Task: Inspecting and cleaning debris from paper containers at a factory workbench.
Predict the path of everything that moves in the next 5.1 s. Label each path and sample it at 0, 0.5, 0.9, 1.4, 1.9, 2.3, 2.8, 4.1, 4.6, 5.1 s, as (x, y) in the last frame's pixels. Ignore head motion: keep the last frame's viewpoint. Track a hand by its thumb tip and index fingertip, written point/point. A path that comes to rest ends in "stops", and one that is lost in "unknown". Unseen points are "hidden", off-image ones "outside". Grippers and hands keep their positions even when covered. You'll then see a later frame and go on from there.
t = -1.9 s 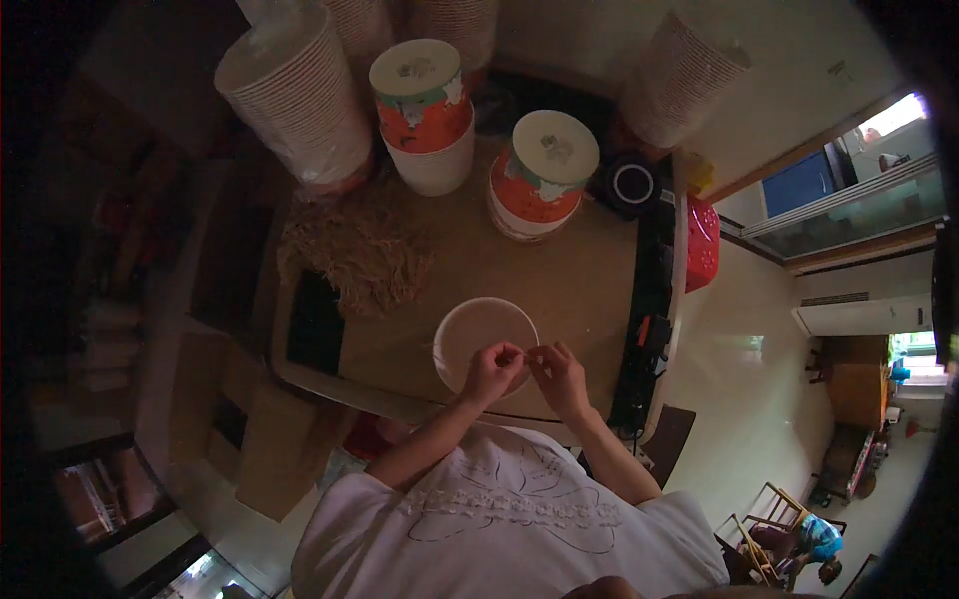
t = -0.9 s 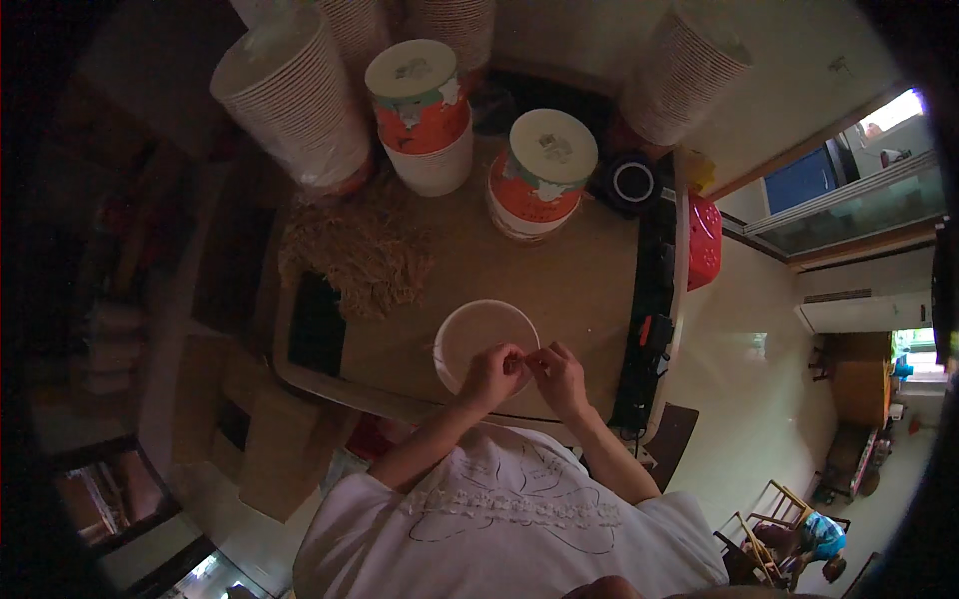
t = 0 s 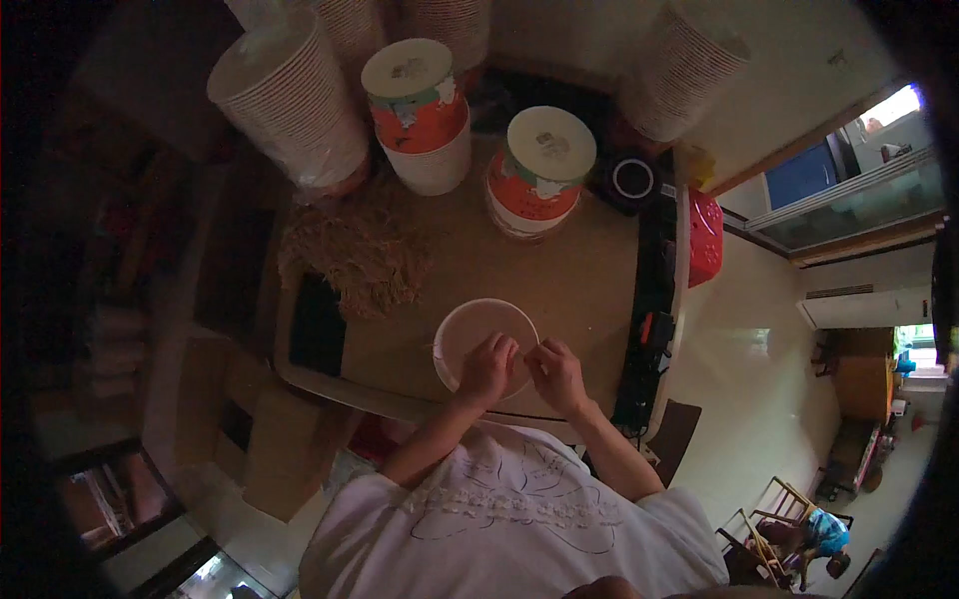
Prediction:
orange and green paper bucket with white interior: (484, 344) (486, 349) (479, 338) (478, 308) (473, 312) (459, 313) stops
short piece of jute twine: (523, 353) (543, 378) (535, 359) (509, 359) (503, 355) (499, 346) (502, 347) (494, 343) (496, 338) (503, 344)
left hand: (515, 349)/(512, 349) (540, 391)/(536, 389) (522, 396)/(521, 389) (505, 385)/(505, 382) (496, 389)/(495, 386) (496, 367)/(493, 363) (494, 363)/(489, 364) (493, 365)/(492, 364) (497, 363)/(493, 366) (511, 368)/(503, 368)
right hand: (532, 361)/(535, 361) (547, 375)/(539, 380) (548, 364)/(540, 366) (515, 361)/(509, 364) (506, 353)/(501, 356) (514, 345)/(506, 348) (516, 351)/(515, 350) (503, 330)/(501, 333) stops

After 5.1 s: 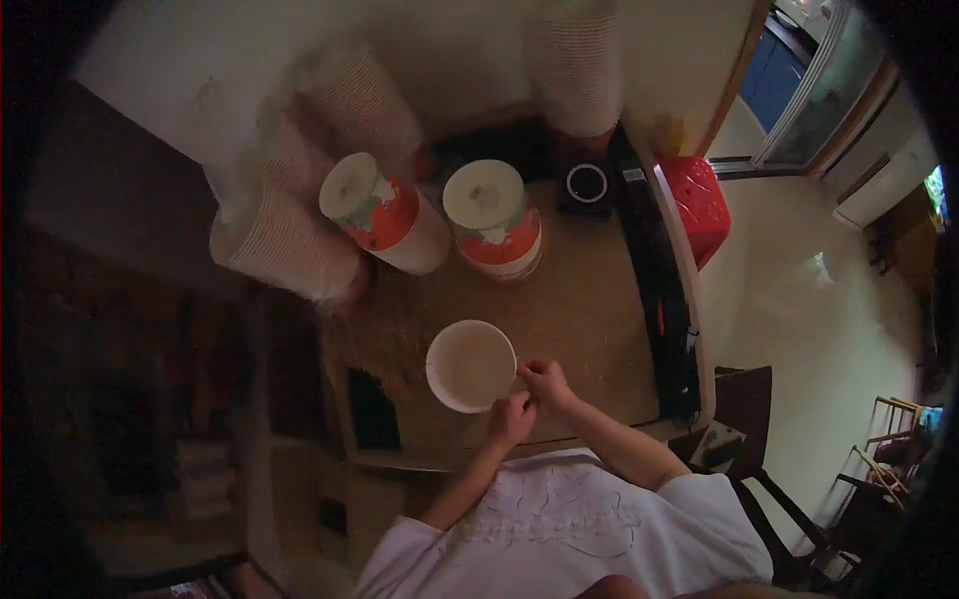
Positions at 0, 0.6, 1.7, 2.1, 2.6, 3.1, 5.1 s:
orange and green paper bucket with white interior: (472, 365) (474, 364) (468, 367) (473, 367) (491, 362) (506, 355) (525, 143)
short piece of jute twine: (523, 380) (535, 375) (519, 383) (521, 391) (542, 352) hidden hidden
left hand: (536, 400)/(530, 402) (536, 390)/(533, 393) (527, 412)/(527, 409) (534, 410)/(533, 408) (497, 399)/(495, 397) (448, 355)/(440, 348) (441, 194)/(444, 187)
right hand: (519, 368)/(519, 375) (541, 362)/(538, 359) (524, 372)/(524, 366) (521, 377)/(520, 379) (552, 359)/(547, 351) (537, 326)/(537, 329) (581, 138)/(567, 133)

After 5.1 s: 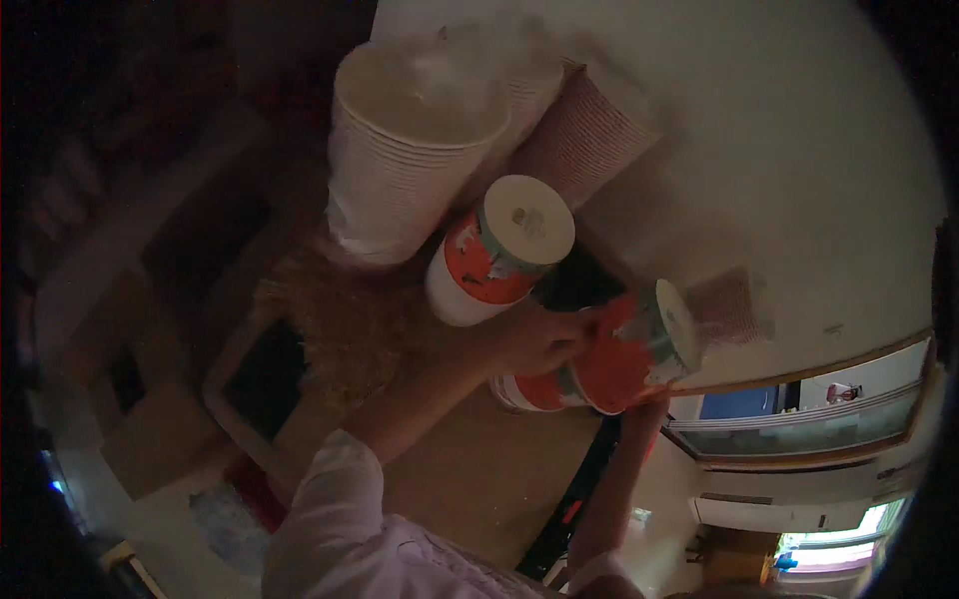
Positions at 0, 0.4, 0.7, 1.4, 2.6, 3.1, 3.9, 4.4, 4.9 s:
orange and green paper bucket with white interior: (634, 347) (582, 357) (583, 356) (576, 364) (575, 356) (581, 364) (573, 364) stops
left hand: (576, 338)/(583, 335) (541, 365)/(550, 361) (529, 368)/(535, 351) (521, 374)/(518, 371) (501, 346)/(498, 343) (495, 349)/(497, 351) (473, 346)/(471, 344) (461, 344)/(454, 344) (408, 265)/(407, 265)
right hand: (664, 386)/(655, 366) (622, 395)/(620, 378) (612, 396)/(612, 380) (607, 398)/(607, 383) (578, 395)/(582, 377) (570, 399)/(575, 381) (574, 433)/(580, 424) (492, 443)/(494, 431) (474, 323)/(462, 311)

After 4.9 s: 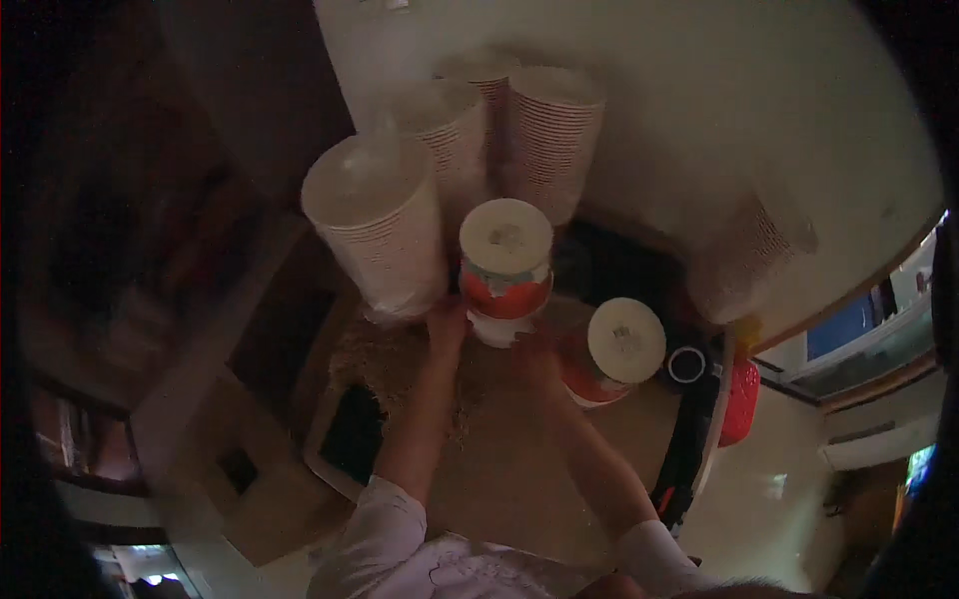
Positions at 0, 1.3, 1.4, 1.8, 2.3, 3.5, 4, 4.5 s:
orange and green paper bucket with white interior: (505, 256) (536, 229) (538, 219) (539, 279) (568, 484) (554, 476) stops
short piece of jute twine: hidden hidden hidden hidden hidden hidden (411, 431) (498, 553)
left hand: (470, 303)/(470, 303) (487, 282)/(488, 282) (487, 273)/(485, 279) (495, 318)/(496, 315) (437, 392)/(430, 387) (444, 371)/(442, 378) (407, 440)/(410, 441) (493, 555)/(490, 552)
right hand: (541, 337)/(528, 329) (564, 298)/(560, 298) (567, 290)/(563, 290) (601, 354)/(599, 346) (579, 530)/(580, 525) (565, 541)/(566, 536) (537, 548)/(535, 545) (506, 573)/(506, 548)

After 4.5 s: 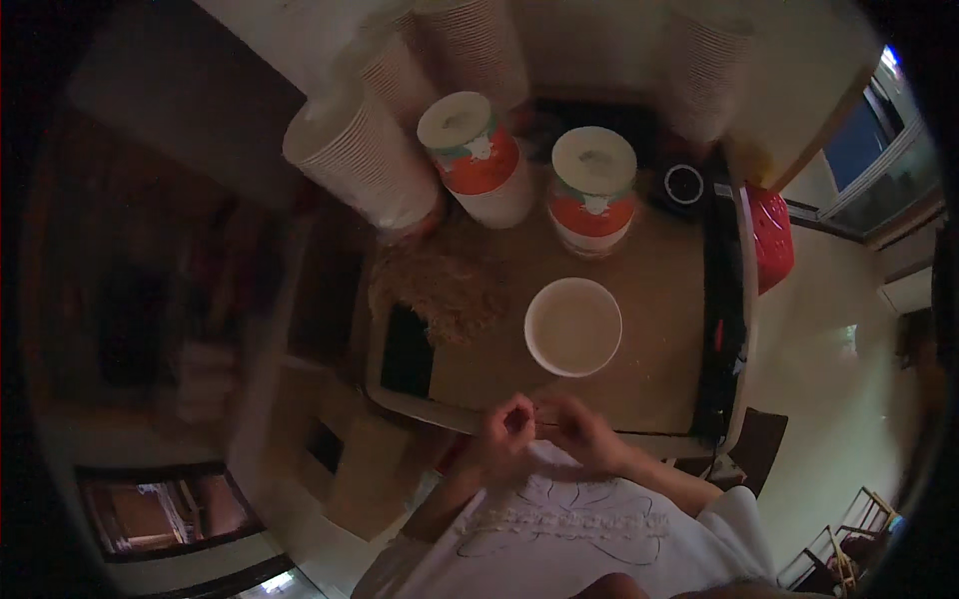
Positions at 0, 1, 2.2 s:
short piece of jute twine: (539, 421) (617, 397) (640, 368)
left hand: (536, 425)/(532, 422) (544, 367)/(547, 359) (580, 376)/(580, 365)
right hand: (555, 442)/(544, 412) (616, 402)/(613, 406) (648, 358)/(642, 358)

